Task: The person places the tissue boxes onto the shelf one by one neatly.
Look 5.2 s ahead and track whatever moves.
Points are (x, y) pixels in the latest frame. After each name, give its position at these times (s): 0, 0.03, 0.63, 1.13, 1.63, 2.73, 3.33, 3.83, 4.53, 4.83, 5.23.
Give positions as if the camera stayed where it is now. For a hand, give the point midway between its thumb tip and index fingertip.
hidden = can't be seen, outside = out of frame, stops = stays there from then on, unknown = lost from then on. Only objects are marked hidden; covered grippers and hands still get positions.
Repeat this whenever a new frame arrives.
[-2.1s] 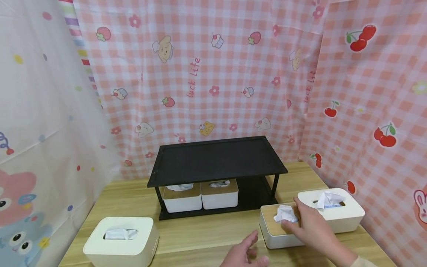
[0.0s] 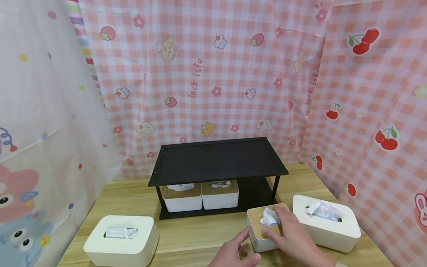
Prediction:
small white tissue box with wooden lid: (269, 226) (269, 226) (266, 226) (256, 226) (255, 226) (256, 225) (260, 222) (263, 213) (263, 208) (262, 206) (261, 205)
left hand: (253, 234) (254, 234) (251, 232) (237, 228) (236, 230) (236, 228) (241, 226) (245, 216) (247, 210) stops
right hand: (264, 214) (264, 214) (261, 212) (263, 213) (268, 217) (270, 216) (273, 213) (275, 207) (275, 201) stops

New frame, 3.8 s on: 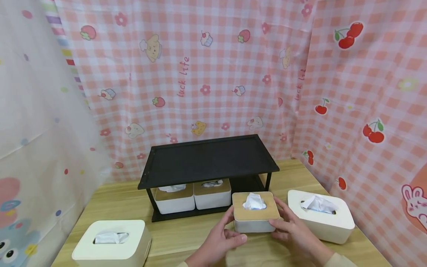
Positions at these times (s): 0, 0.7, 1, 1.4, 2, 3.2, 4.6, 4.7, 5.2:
small white tissue box with wooden lid: (255, 211) (256, 206) (254, 204) (254, 203) (254, 202) (250, 192) stops
left hand: (237, 215) (239, 209) (238, 206) (239, 207) (240, 209) (243, 202) (246, 199) stops
right hand: (267, 204) (267, 198) (266, 196) (265, 196) (266, 196) (263, 193) stops

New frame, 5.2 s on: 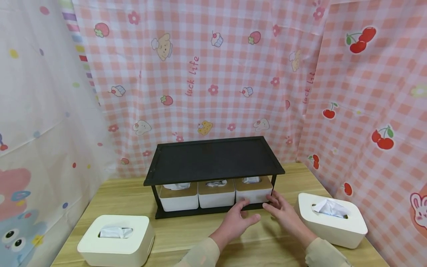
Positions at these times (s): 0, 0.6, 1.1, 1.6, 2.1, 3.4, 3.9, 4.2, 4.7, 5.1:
large cream tissue box: (116, 240) (116, 240) (116, 240) (116, 240) (116, 240) (116, 240) (116, 240) (117, 240) (151, 240) (181, 238)
left hand: (251, 203) (251, 204) (239, 210) (217, 217) (195, 220) (114, 211) (90, 223) (97, 225) (128, 226) (157, 231)
right hand: (265, 194) (262, 196) (260, 201) (253, 206) (237, 207) (185, 223) (169, 227) (169, 231) (179, 237) (205, 230)

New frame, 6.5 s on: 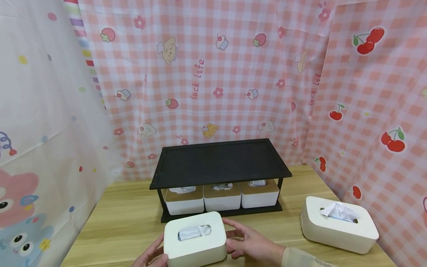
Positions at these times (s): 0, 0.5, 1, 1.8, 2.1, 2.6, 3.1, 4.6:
left hand: (168, 237) (167, 236) (167, 234) (167, 234) (166, 234) (167, 234) (166, 234) (163, 227)
right hand: (223, 223) (221, 219) (221, 218) (220, 217) (220, 217) (220, 218) (220, 218) (220, 213)

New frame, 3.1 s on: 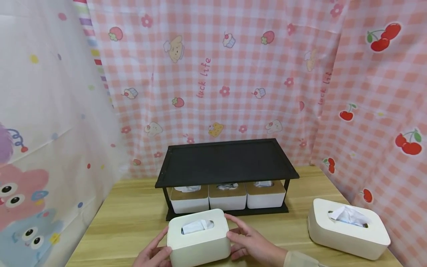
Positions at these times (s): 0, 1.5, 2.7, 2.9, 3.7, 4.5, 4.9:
large cream tissue box: (199, 237) (198, 232) (191, 210) (191, 206) (187, 181) (186, 176) (186, 175)
left hand: (171, 232) (168, 226) (160, 205) (158, 201) (156, 176) (156, 168) (157, 168)
right hand: (225, 218) (225, 213) (223, 194) (223, 191) (218, 168) (215, 161) (215, 160)

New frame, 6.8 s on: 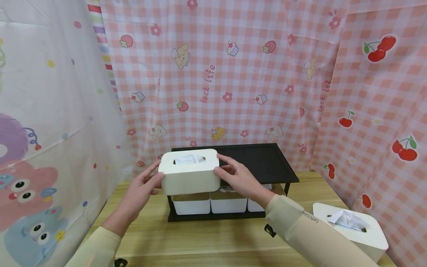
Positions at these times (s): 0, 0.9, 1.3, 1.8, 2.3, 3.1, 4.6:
large cream tissue box: (190, 171) (190, 169) (190, 168) (190, 167) (190, 166) (190, 165) (191, 162)
left hand: (163, 163) (164, 160) (164, 160) (165, 158) (165, 157) (165, 155) (166, 152)

